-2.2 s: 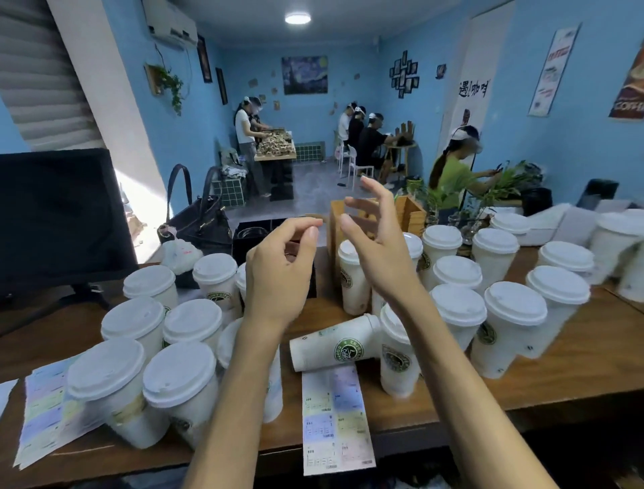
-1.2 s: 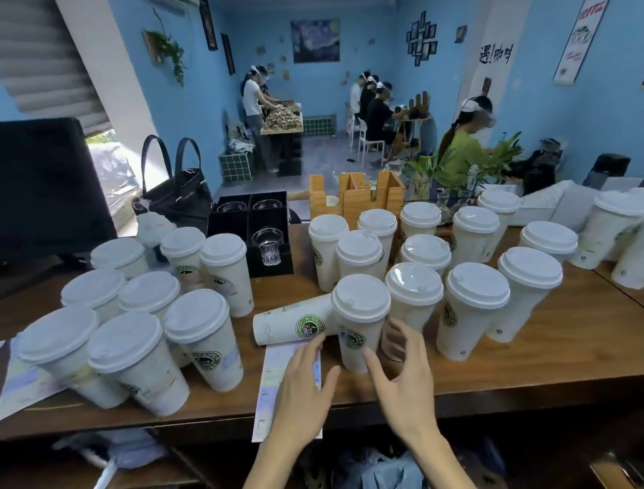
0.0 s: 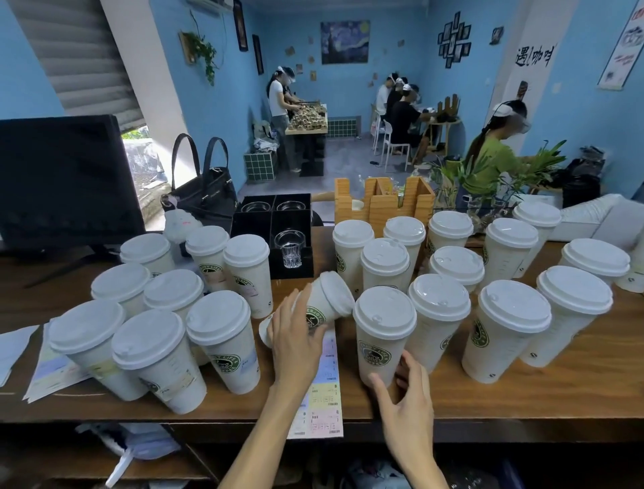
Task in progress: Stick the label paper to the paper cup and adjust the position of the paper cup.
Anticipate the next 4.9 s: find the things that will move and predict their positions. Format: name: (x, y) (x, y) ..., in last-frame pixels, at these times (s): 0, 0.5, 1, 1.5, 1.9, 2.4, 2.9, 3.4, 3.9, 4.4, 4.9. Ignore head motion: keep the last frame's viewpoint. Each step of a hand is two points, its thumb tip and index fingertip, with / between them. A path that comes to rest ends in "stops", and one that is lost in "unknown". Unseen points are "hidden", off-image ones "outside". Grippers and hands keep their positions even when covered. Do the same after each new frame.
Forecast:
white lidded paper cup with green logo: (311, 311) (296, 295) (293, 298) (297, 304) (292, 302) (290, 296) (293, 302) stops
sheet of pastel labels: (320, 388) (320, 388) (320, 388) (320, 366) (319, 401) (322, 406) (327, 416) (325, 449) (327, 476) outside outside
small purple label sticker: hidden hidden hidden hidden hidden hidden hidden (328, 384) (345, 414) hidden hidden
left hand: (324, 327)/(306, 286) (305, 310)/(268, 284) (306, 313)/(265, 290) (310, 322)/(270, 300) (306, 314)/(265, 295) (305, 312)/(264, 296) (313, 340)/(275, 315) (306, 370)/(292, 350) (318, 398)/(313, 374) (398, 436)/(394, 419) (428, 403)/(434, 406)
right hand: (371, 378)/(397, 350) (368, 378)/(395, 351) (368, 395)/(390, 379) (314, 390)/(319, 409) (332, 414)/(343, 437) (347, 420)/(355, 442) (347, 421)/(354, 446) (355, 448)/(371, 487) (342, 445)/(326, 430) (374, 447)/(366, 455) (420, 430)/(413, 433)

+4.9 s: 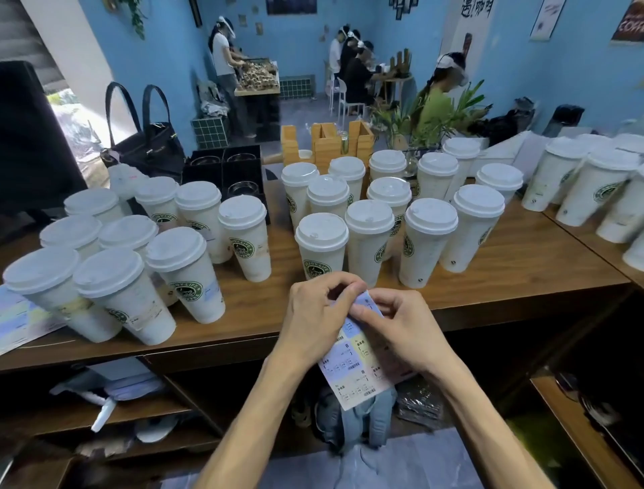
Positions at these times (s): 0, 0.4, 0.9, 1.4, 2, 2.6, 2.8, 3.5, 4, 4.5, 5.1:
sheet of pastel labels: (360, 348) (377, 341) (388, 342) (392, 345) (391, 348) (387, 346) (386, 348) (390, 348) (395, 351) (392, 350) (372, 330)
left hand: (357, 286)/(362, 288) (379, 284)/(384, 288) (387, 287)/(389, 288) (390, 290)/(393, 291) (387, 299)/(386, 298) (379, 290)/(380, 298) (375, 290)/(376, 298) (381, 302)/(377, 301) (378, 299)/(375, 300) (371, 299)/(367, 302) (366, 300)/(341, 274)
right hand: (352, 307)/(347, 310) (372, 300)/(366, 302) (385, 303)/(378, 303) (387, 304)/(380, 305) (395, 303)/(383, 311) (383, 314)/(378, 311) (383, 318)/(377, 315) (386, 321)/(375, 312) (392, 320)/(383, 316) (387, 325)/(378, 317) (386, 301)/(375, 294)

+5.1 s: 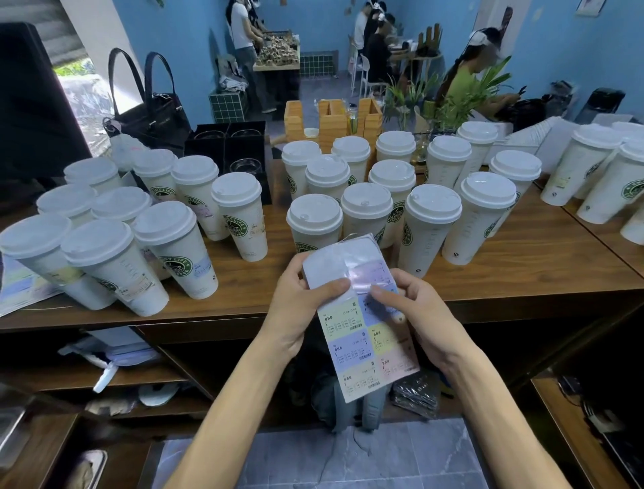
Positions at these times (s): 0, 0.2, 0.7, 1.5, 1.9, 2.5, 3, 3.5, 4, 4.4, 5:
sheet of pastel labels: (359, 319) (356, 318) (339, 313) (333, 304) (338, 304) (337, 305) (333, 315) (333, 320) (352, 329) (354, 327) (330, 314)
small purple label sticker: (368, 275) (366, 274) (352, 279) hidden hidden hidden hidden hidden (370, 290) (370, 286) hidden
left hand: (351, 287)/(329, 259) (353, 278)/(347, 267) (343, 272)/(346, 266) (346, 274)/(348, 276) (347, 271)/(351, 278) (344, 272)/(354, 276) (342, 271)/(353, 282) (340, 276)/(355, 280) (334, 270)/(348, 267) (339, 280)/(352, 284) (341, 272)/(348, 270)
right hand: (371, 290)/(363, 281) (366, 282)/(359, 283) (343, 284)/(354, 267) (350, 283)/(349, 283) (347, 286)/(344, 285) (349, 287)/(347, 287) (348, 290)/(347, 296) (348, 289)/(345, 294) (351, 289)/(354, 271) (362, 277)/(367, 275) (351, 279)/(348, 276)

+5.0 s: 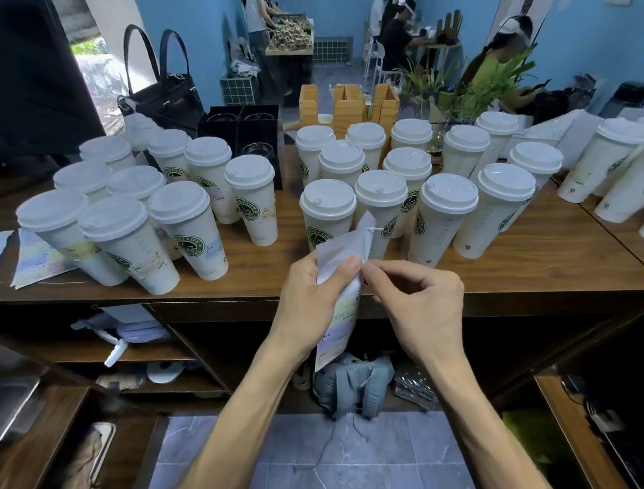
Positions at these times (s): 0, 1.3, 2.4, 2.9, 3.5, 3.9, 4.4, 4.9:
sheet of pastel labels: (342, 297) (359, 264) (365, 259) (387, 250) (500, 251) (500, 257) (252, 276) (235, 263)
small purple label sticker: hidden (367, 267) (374, 257) (397, 260) (469, 254) (456, 264) (309, 263) (278, 277)
left hand: (355, 256)/(361, 255) (345, 251)/(361, 266) (341, 246)/(354, 262) (341, 259)/(345, 261) (389, 267)/(388, 234) (376, 278)/(354, 245) (252, 273)/(231, 254) (261, 268)/(245, 244)
right hand: (365, 264)/(362, 260) (369, 259)/(366, 248) (372, 259)/(377, 267) (411, 261)/(410, 264) (482, 258)/(489, 260) (475, 270)/(473, 265) (324, 266)/(310, 264) (287, 274)/(276, 273)

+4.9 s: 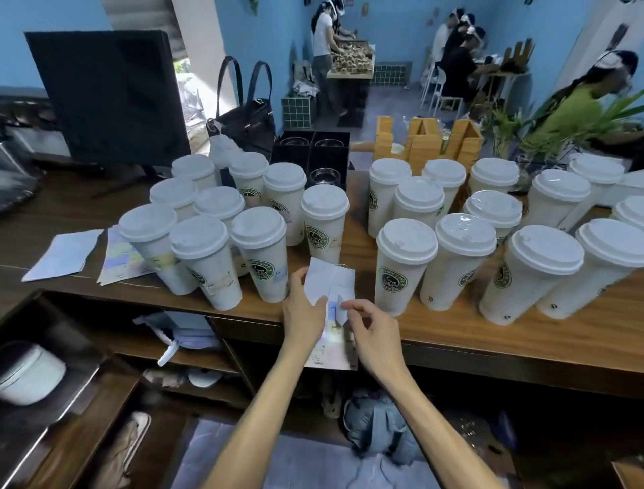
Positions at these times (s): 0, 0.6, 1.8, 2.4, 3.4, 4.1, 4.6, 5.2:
white lidded paper cup with green logo: (401, 267) (401, 267) (401, 267) (391, 259) (392, 258) (391, 269) (380, 272) (358, 276)
sheet of pastel labels: (331, 314) (328, 314) (336, 340) stops
small purple label sticker: (342, 312) (345, 308) (358, 298) (335, 296) (394, 291) (389, 298) (382, 296) (359, 300)
left hand: (323, 298)/(309, 271) (329, 297)/(333, 294) (354, 301)/(350, 293) (332, 298)/(325, 292) (395, 289)/(383, 280) (402, 287)/(366, 242) (374, 275)/(355, 242) (368, 285)/(335, 249)
right hand: (351, 310)/(341, 308) (358, 307)/(346, 302) (377, 306)/(417, 289) (368, 295)/(400, 278) (373, 311)/(394, 282) (366, 319)/(390, 287) (383, 281)/(386, 251) (387, 276)/(377, 248)

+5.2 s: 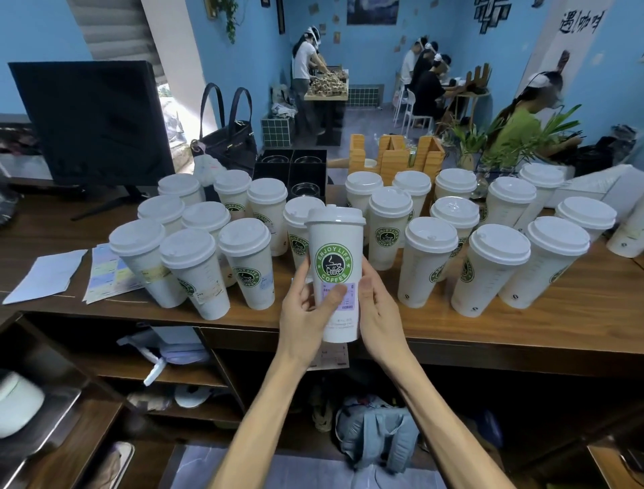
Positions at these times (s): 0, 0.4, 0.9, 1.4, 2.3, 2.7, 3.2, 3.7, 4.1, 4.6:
white lidded paper cup with green logo: (336, 272) (275, 277) (263, 303) (294, 298) (309, 269) (314, 267) stops
sheet of pastel labels: (330, 353) (330, 353) (313, 339) (371, 336) (388, 328) (393, 325) (403, 324) (443, 320) (446, 323) (445, 336)
small purple label sticker: (339, 296) (282, 300) (271, 323) (300, 317) (309, 293) (312, 292) (312, 292) hidden hidden hidden
left hand: (346, 281)/(316, 253) (289, 289)/(254, 255) (279, 316)/(239, 282) (309, 314)/(264, 279) (323, 289)/(286, 266) (347, 318)/(340, 311) (369, 316)/(371, 314) (362, 295)/(369, 288) (375, 297)/(373, 289) (369, 296)/(369, 298)
right hand: (363, 273)/(354, 250) (334, 294)/(333, 281) (315, 328)/(321, 305) (358, 331)/(358, 309) (371, 332)/(372, 308) (373, 327)/(372, 310) (374, 315)/(372, 319) (379, 302)/(380, 299) (382, 298)/(376, 299) (379, 302)/(371, 311)

